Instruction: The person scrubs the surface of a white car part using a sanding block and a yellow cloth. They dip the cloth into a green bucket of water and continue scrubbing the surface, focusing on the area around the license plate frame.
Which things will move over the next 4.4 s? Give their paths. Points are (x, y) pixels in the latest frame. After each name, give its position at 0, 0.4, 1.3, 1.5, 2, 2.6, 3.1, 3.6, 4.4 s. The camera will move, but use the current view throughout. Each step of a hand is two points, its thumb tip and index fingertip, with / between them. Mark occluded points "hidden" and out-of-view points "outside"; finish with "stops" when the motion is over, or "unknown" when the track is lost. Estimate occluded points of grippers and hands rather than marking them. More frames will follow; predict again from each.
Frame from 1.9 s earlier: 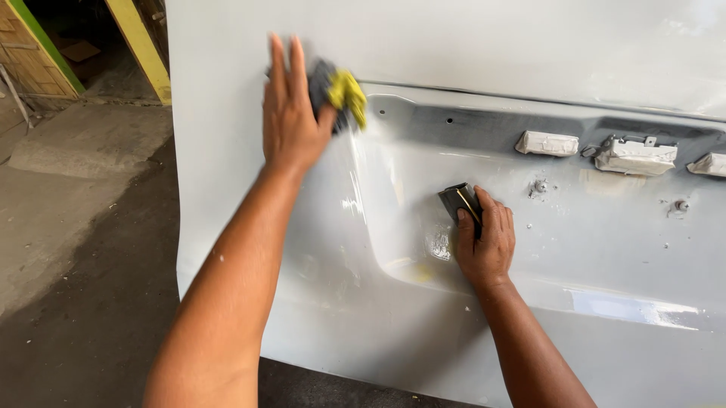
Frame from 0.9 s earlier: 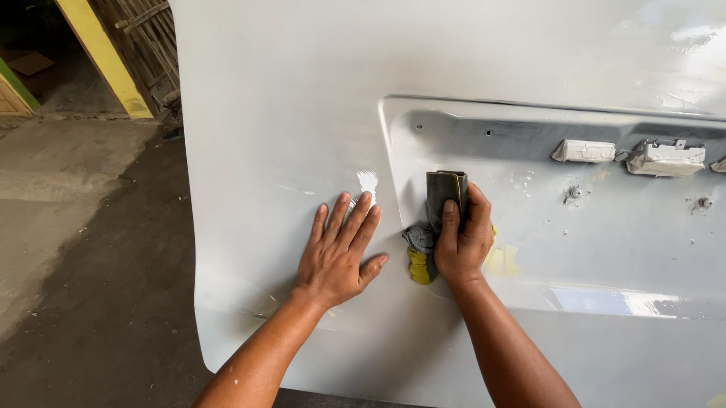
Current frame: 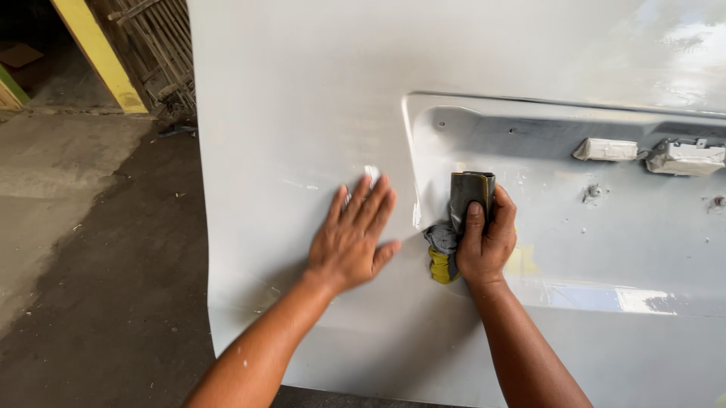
yellow and gray cloth: (442, 252) (442, 254) (441, 252) (441, 250) (443, 252) (445, 252) (445, 251) (438, 263) (400, 273)
dark sanding block: (472, 201) (473, 201) (474, 199) (473, 198) (478, 199) (478, 200) (478, 199) (472, 215) (416, 225)
left hand: (397, 239)/(388, 186) (382, 286)/(393, 244) (312, 227)/(270, 187) (380, 296)/(371, 246) (277, 240)/(231, 206) (373, 349)/(355, 308) (324, 324)/(297, 287) (413, 329)/(412, 286) (328, 294)/(299, 249)
right hand: (477, 205)/(492, 184) (477, 205)/(494, 185) (477, 202)/(493, 185) (478, 202)/(493, 185) (480, 204)/(496, 187) (481, 204)/(498, 187) (482, 203)/(497, 186) (476, 219)/(491, 203) (419, 228)/(432, 206)

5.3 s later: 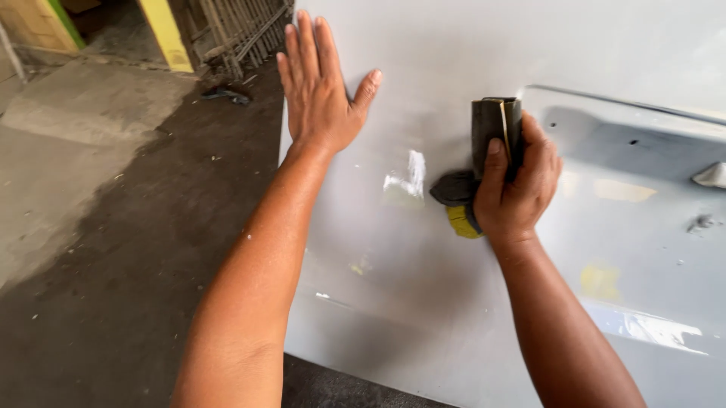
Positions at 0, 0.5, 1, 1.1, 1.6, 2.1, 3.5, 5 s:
yellow and gray cloth: (458, 202) (455, 202) (425, 272) (419, 290) outside outside outside outside
dark sanding block: (497, 136) (509, 138) (396, 239) (384, 261) (243, 396) outside outside outside
left hand: (378, 75)/(318, 20) (465, 129)/(480, 75) (379, 307)/(367, 266) (383, 329)/(369, 286) outside outside outside outside
right hand: (498, 141)/(519, 119) (510, 144)/(535, 123) (406, 244)/(413, 222) (390, 269)/(393, 247) (252, 391)/(255, 376) outside outside outside

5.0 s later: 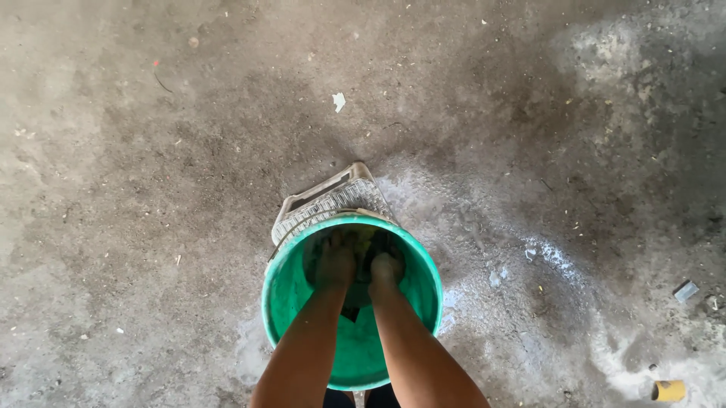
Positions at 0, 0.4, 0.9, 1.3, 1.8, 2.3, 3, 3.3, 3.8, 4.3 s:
yellow and gray cloth: (356, 244) (380, 270) (340, 244) (354, 248) (358, 248) (353, 247) (294, 261) (234, 238) outside hidden
dark sanding block: (386, 246) (384, 245) (382, 244) (383, 243) (378, 248) (379, 258) (344, 231) (262, 219) outside hidden
left hand: (349, 251)/(352, 235) (381, 306)/(377, 289) (336, 262)/(336, 244) (342, 241)/(341, 227) (359, 256)/(352, 241) (340, 260)/(338, 256) (271, 257)/(288, 230) (225, 219)/(268, 204) outside unknown
right hand: (386, 246)/(386, 243) (382, 242)/(382, 238) (378, 250)/(378, 241) (379, 253)/(384, 242) (377, 259)/(381, 247) (377, 266)/(384, 257) (350, 238)/(339, 224) (282, 234)/(281, 218) outside unknown

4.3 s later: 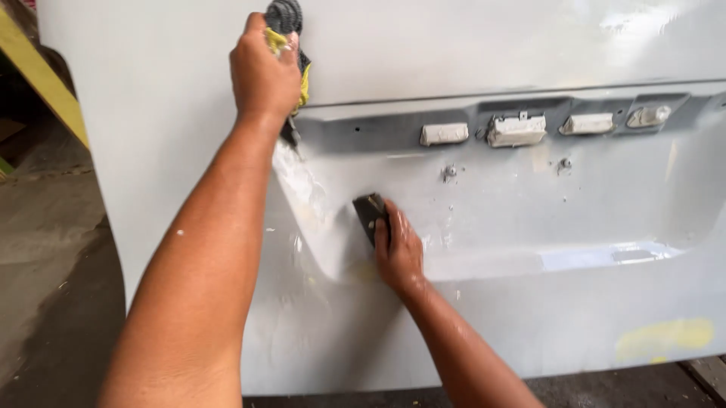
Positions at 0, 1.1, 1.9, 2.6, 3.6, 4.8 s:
yellow and gray cloth: (289, 57) (363, 141) (356, 174) (326, 139) (291, 134) (267, 144)
dark sanding block: (372, 218) (420, 230) (503, 216) (506, 220) (376, 202) (333, 153)
left hand: (295, 42)/(279, 34) (362, 155)/(364, 150) (358, 179)/(338, 176) (325, 151)/(321, 145) (300, 146)/(288, 132) (279, 150)/(265, 141)
right hand: (381, 221)/(386, 200) (435, 238)/(427, 212) (514, 224)/(513, 203) (519, 226)/(518, 203) (387, 200)/(391, 187) (333, 181)/(332, 144)

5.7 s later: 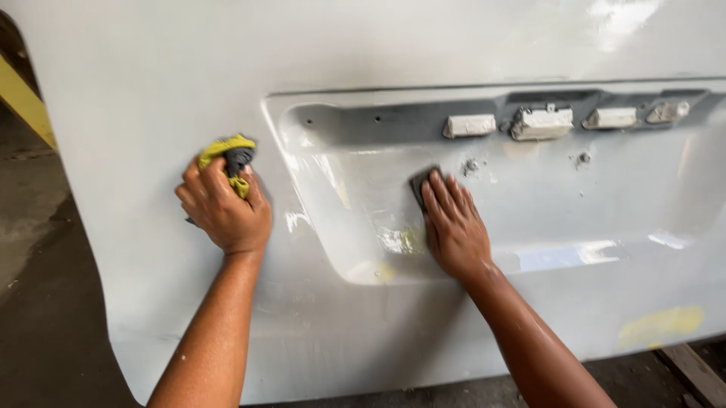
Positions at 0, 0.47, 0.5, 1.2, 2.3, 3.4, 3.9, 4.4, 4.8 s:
yellow and gray cloth: (230, 161) (257, 156) (271, 154) (310, 138) (301, 140) (302, 142) (301, 141) (298, 143) (293, 142)
dark sanding block: (428, 189) (406, 160) (405, 163) (390, 130) (396, 126) (358, 127) (404, 125) (494, 119) (364, 126)
left hand: (245, 170)/(226, 161) (267, 166)/(249, 154) (278, 164)/(261, 151) (316, 155)/(303, 138) (310, 153)/(295, 138) (311, 155)/(296, 140) (308, 156)/(294, 140) (305, 159)/(293, 142) (301, 159)/(289, 144)
right hand: (426, 221)/(418, 191) (400, 189)/(393, 164) (401, 186)/(400, 161) (410, 142)/(396, 134) (415, 135)/(404, 121) (369, 144)/(354, 112) (414, 135)/(404, 108) (489, 131)/(490, 104) (370, 137)/(363, 112)

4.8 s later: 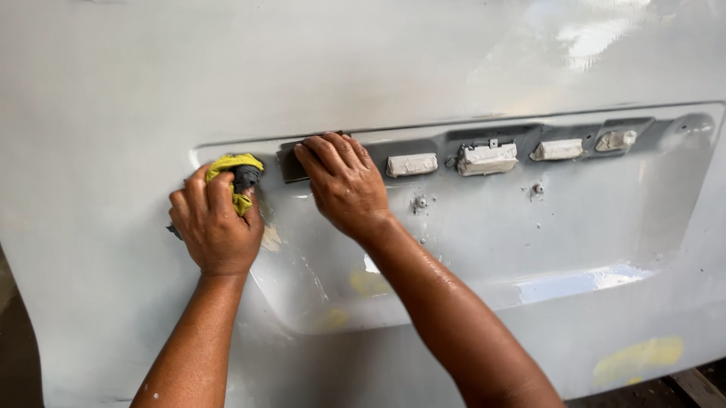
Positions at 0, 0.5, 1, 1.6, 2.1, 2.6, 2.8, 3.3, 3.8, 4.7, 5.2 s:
yellow and gray cloth: (237, 177) (238, 182) (333, 209) (362, 212) (381, 198) (480, 72) (520, 93) (364, 175) (367, 173) (364, 175) (411, 192)
dark sanding block: (306, 159) (415, 150) (472, 157) (453, 144) (410, 142) (537, 137) (548, 135) (453, 140) (451, 136) (492, 135) (506, 132)
left hand: (247, 193)/(231, 180) (246, 197)/(230, 182) (359, 221)/(337, 203) (372, 231)/(364, 209) (401, 211)/(388, 200) (499, 75)/(490, 63) (526, 98)/(520, 90) (383, 179)/(366, 188) (388, 178)/(369, 188) (386, 182)/(365, 187) (421, 206)/(410, 192)
right hand: (314, 169)/(304, 145) (410, 156)/(408, 135) (464, 172)/(461, 148) (448, 157)/(451, 129) (409, 152)/(403, 129) (543, 156)/(539, 122) (550, 153)/(546, 123) (451, 155)/(447, 128) (446, 145)/(439, 123) (479, 144)/(485, 120) (509, 149)/(508, 116)

